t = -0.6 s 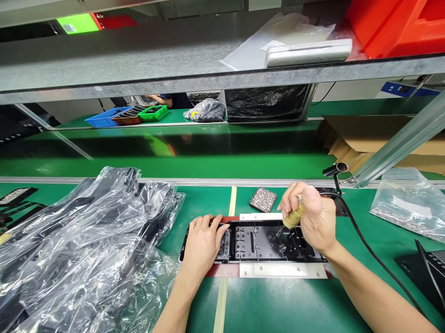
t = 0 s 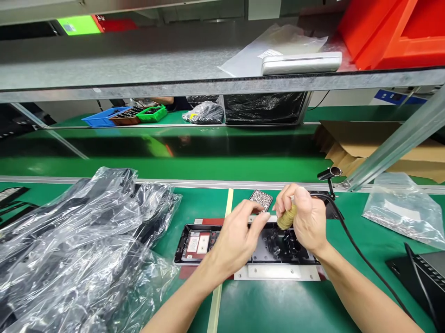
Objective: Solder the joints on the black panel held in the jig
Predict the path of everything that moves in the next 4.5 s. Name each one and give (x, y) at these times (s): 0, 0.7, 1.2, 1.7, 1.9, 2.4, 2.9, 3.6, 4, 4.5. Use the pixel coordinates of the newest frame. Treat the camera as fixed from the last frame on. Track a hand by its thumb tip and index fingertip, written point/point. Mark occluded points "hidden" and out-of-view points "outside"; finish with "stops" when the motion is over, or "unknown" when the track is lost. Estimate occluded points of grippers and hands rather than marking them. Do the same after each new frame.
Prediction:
corded soldering iron with yellowish handle: (287, 216) (292, 209) (296, 205) (292, 203) stops
left hand: (264, 213)/(265, 213) (305, 200)/(322, 200) (311, 203)/(318, 202) stops

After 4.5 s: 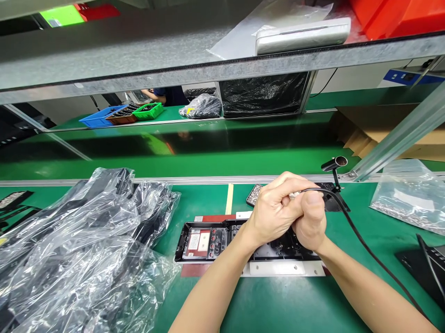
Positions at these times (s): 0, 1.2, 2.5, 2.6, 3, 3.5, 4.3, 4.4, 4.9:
left hand: (318, 198)/(322, 193) (318, 195)/(331, 187) (316, 198)/(331, 193) stops
right hand: (306, 192)/(294, 212) (288, 187)/(279, 200) (292, 187)/(278, 200) (292, 187)/(278, 202) (291, 188)/(283, 206) (293, 187)/(287, 208) (296, 188)/(290, 211) stops

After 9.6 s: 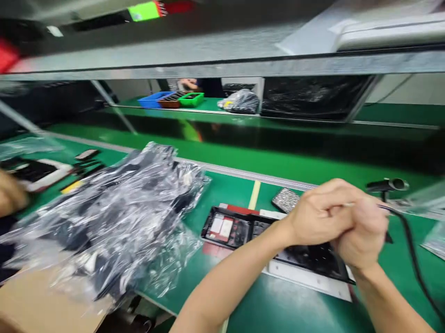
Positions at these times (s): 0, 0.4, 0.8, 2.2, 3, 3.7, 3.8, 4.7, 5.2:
corded soldering iron with yellowish handle: (350, 206) (338, 209) (338, 211) stops
left hand: (382, 211)/(383, 212) (372, 217)/(382, 216) (369, 216)/(387, 216) (365, 220)/(377, 217) (366, 222)/(378, 218) (365, 223)/(378, 219) (365, 222)/(376, 219) (368, 223)/(376, 221) (365, 223)/(373, 220)
right hand: (351, 198)/(333, 219) (348, 203)/(329, 218) (348, 201)/(325, 219) (352, 202)/(327, 222) (354, 204)/(326, 222) (356, 205)/(330, 225) stops

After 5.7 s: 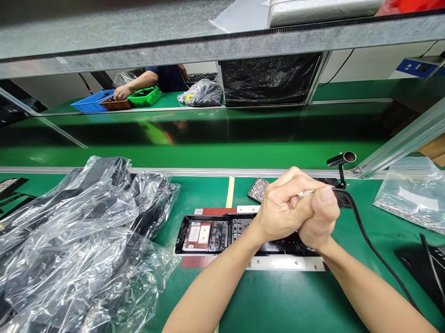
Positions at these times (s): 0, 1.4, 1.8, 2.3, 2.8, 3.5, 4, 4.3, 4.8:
corded soldering iron with yellowish handle: (305, 195) (305, 196) (305, 197) (305, 196) (306, 197) (305, 195) (303, 202) (305, 203) (311, 204)
left hand: (327, 200)/(333, 193) (326, 201)/(330, 196) (327, 201)/(334, 196) (326, 200)/(332, 196) (326, 200)/(334, 196) (327, 198)/(332, 195) (268, 179)/(274, 150) (228, 210)/(230, 195) (229, 221)/(228, 210)
right hand: (314, 185)/(297, 207) (314, 186)/(296, 206) (316, 187)/(295, 204) (315, 188)/(296, 205) (316, 187)/(294, 205) (313, 186)/(297, 206) (322, 173)/(304, 202) (329, 169)/(313, 201) (333, 173)/(321, 206)

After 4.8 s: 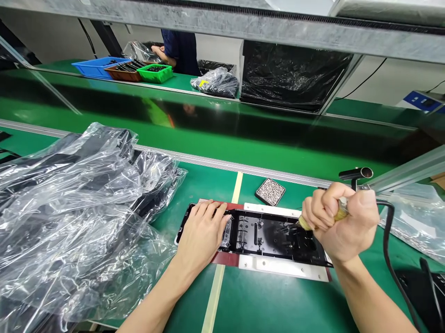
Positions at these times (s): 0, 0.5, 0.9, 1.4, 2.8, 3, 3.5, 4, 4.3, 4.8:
right hand: (360, 186)/(335, 217) (359, 186)/(335, 219) (358, 189)/(334, 221) (357, 190)/(335, 221) (352, 190)/(327, 222) (350, 191)/(327, 223) (350, 190)/(326, 221) stops

